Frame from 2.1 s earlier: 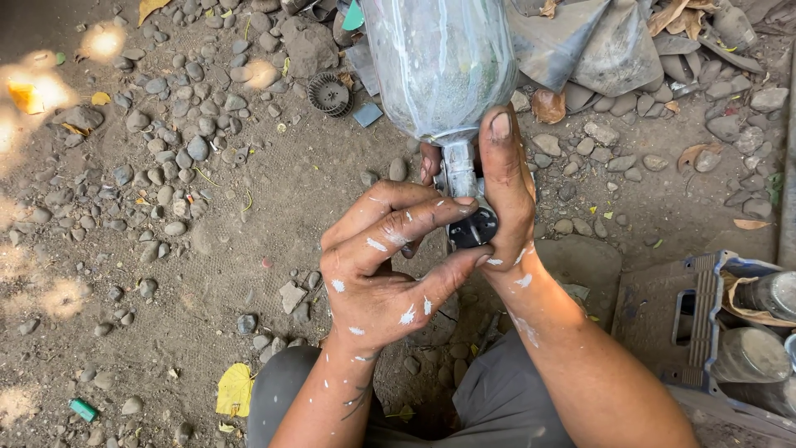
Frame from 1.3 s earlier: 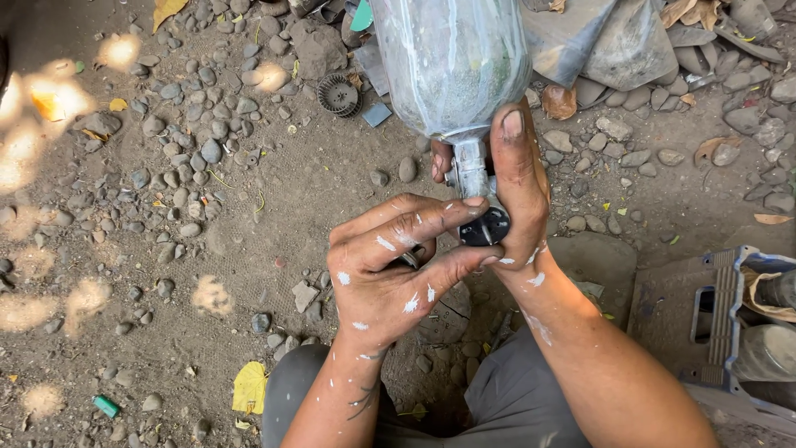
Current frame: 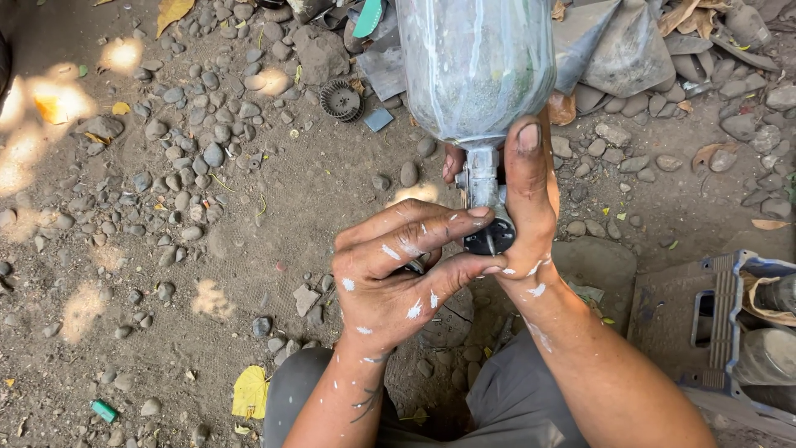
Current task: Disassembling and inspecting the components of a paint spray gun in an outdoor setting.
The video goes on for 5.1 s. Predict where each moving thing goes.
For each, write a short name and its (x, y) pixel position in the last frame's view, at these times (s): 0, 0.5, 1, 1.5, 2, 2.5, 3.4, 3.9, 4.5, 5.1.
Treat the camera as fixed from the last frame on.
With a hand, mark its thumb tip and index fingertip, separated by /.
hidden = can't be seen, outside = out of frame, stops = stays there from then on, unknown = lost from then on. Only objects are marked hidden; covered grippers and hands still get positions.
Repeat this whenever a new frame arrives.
black round gasket disc: (489, 236) (491, 239) (491, 240) (491, 240) (492, 241) (491, 233) (491, 235) (500, 234) (491, 228) (482, 207)
round metal air cap: (415, 266) (416, 270) (416, 271) (416, 272) (415, 273) (418, 266) (418, 269) (418, 265) (419, 261) (414, 247)
left hand: (493, 271)/(473, 215) (499, 274)/(478, 215) (499, 275)/(478, 216) (498, 273)/(478, 221) (495, 276)/(475, 224) (500, 270)/(477, 214) (493, 270)/(476, 217) (499, 271)/(486, 216) (493, 262)/(478, 209) (492, 240)/(470, 188)
right hand: (541, 130)/(479, 134) (540, 129)/(468, 147) (537, 128)/(468, 145) (540, 126)/(467, 141) (539, 129)/(466, 142) (536, 123)/(477, 148) (537, 126)/(475, 154) (544, 119)/(458, 146) (537, 120)/(467, 143) (527, 103)/(489, 114)

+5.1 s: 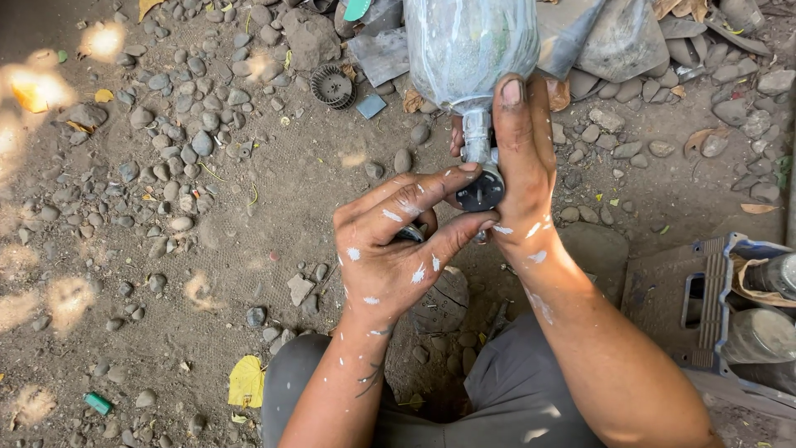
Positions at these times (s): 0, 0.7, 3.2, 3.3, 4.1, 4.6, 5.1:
black round gasket disc: (479, 190) (465, 173) (447, 275) (451, 277) (463, 270) (452, 271) (450, 273)
small metal punch with brass-colored head: hidden hidden hidden hidden (511, 267) (480, 272) (482, 273)
round metal air cap: (412, 233) (394, 218) hidden hidden hidden hidden hidden
left hand: (489, 224)/(467, 171) (453, 189)/(441, 165) (440, 270)/(437, 272) (444, 267)/(441, 269) (449, 260)/(451, 259) (444, 264)/(447, 255) (440, 264)/(437, 259)
right hand: (524, 83)/(485, 96) (500, 85)/(532, 46) unknown

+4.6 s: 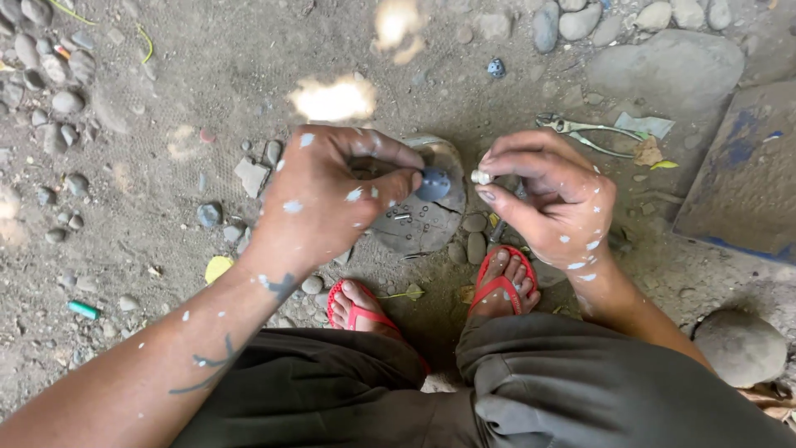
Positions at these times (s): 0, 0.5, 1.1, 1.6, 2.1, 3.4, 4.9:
black round gasket disc: (433, 184) (430, 181) (429, 185) (431, 181) hidden (424, 196) (431, 205)
small metal punch with brass-colored head: (481, 177) (485, 178) (485, 182) (470, 184) (467, 197) (447, 196) (484, 191)
left hand: (415, 183)/(420, 162) (411, 178)/(406, 165) (316, 94)/(373, 97) (417, 182)/(421, 155) (453, 218)/(453, 184) (403, 218)/(424, 168) (420, 203)/(426, 183)
right hand: (489, 189)/(493, 168) (492, 189)/(494, 168) (489, 193)/(492, 176) (479, 194)/(487, 172) (483, 211)/(493, 185) (455, 208)/(456, 181) (491, 205)/(496, 184)

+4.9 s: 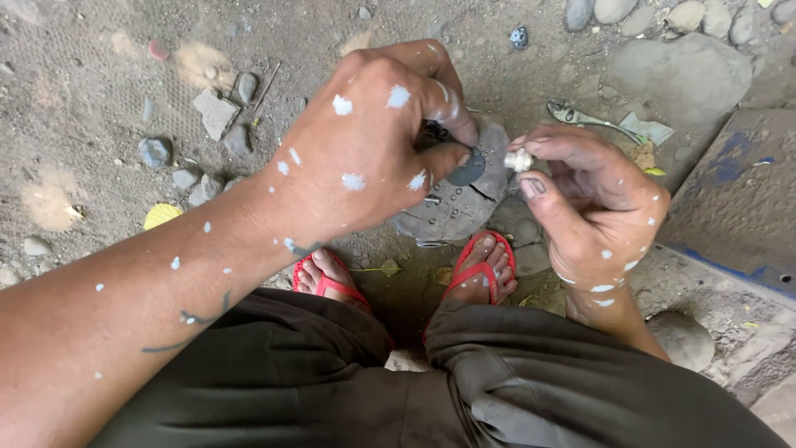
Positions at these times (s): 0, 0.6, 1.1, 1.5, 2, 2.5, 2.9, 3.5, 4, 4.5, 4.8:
black round gasket disc: (465, 167) (469, 164) (472, 162) (472, 162) (472, 162) (472, 162) (472, 162) (591, 76) (602, 63) (564, 71) (557, 70)
small metal punch with brass-colored head: (519, 161) (474, 168) hidden hidden hidden (542, 43) (540, 49) (536, 60) (581, 74) (554, 68) (556, 69)
round metal air cap: hidden hidden hidden hidden hidden hidden hidden (438, 67) (447, 77) (455, 86) (446, 86)
left hand: (453, 164)/(465, 141) (448, 180)/(476, 136) (449, 164)/(480, 137) (363, 25)/(379, 18) (330, 48)/(338, 32) (535, 94)/(530, 25) outside/(440, 5) (533, 103)/(553, 49) (574, 118)/(611, 49) (552, 105)/(552, 54) (554, 104)/(549, 52)
right hand: (523, 176)/(535, 154) (481, 178)/(497, 152) (494, 166)/(507, 142) (576, 104)/(569, 100) (513, 94)/(516, 74) (545, 84)/(572, 36) (469, 156)/(477, 97) (589, 87)/(593, 49) (606, 85)/(604, 56) (585, 100)/(569, 65) (572, 103)/(557, 67)

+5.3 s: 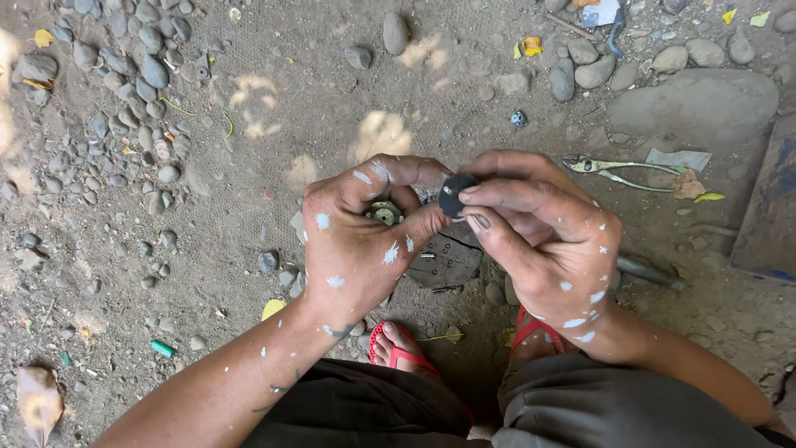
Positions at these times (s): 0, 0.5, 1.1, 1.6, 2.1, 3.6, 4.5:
black round gasket disc: (458, 195) (457, 207) (453, 237) (456, 240) (459, 237) (460, 244) (470, 251)
small metal punch with brass-colored head: (450, 214) (437, 202) (422, 189) (440, 238) (448, 236) (451, 241) (458, 250)
round metal air cap: (384, 214) (387, 216) (362, 201) (379, 219) (395, 235) (396, 238) hidden
left hand: (447, 204)/(438, 177) (455, 211)/(449, 189) (424, 200)/(415, 174) (434, 253)/(451, 230) (439, 249)/(448, 229) (440, 253)/(454, 231) (445, 267)/(459, 240)
right hand: (485, 213)/(470, 196) (481, 223)/(487, 201) (480, 241)/(476, 232) (463, 260)/(476, 226) (468, 254)/(475, 230) (462, 257)/(473, 226) (473, 262)/(477, 236)

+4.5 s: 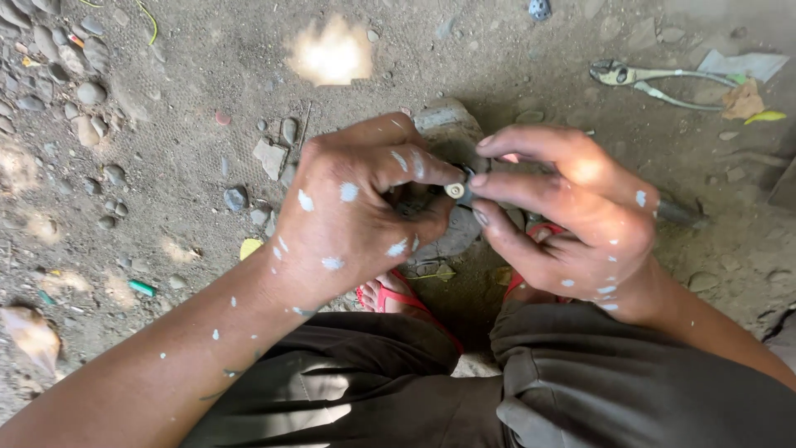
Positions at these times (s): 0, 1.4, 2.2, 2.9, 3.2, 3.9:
black round gasket disc: (468, 189) (468, 189) (468, 189) (468, 189) (468, 189) (486, 192)
small metal punch with brass-colored head: (456, 190) (407, 239) (526, 226) (645, 214) (564, 209) (561, 224)
round metal air cap: hidden (397, 207) (436, 202) (391, 140) (409, 122) hidden
left hand: (440, 213)/(458, 178) (403, 252)/(411, 216) (432, 232)/(452, 203) (427, 214)/(461, 161) (439, 210)/(478, 144) (470, 229)/(491, 173)
right hand: (476, 205)/(482, 171) (438, 267)/(400, 240) (468, 285)/(415, 246) (680, 230)/(676, 181) (595, 236)/(576, 192) (572, 255)/(559, 224)

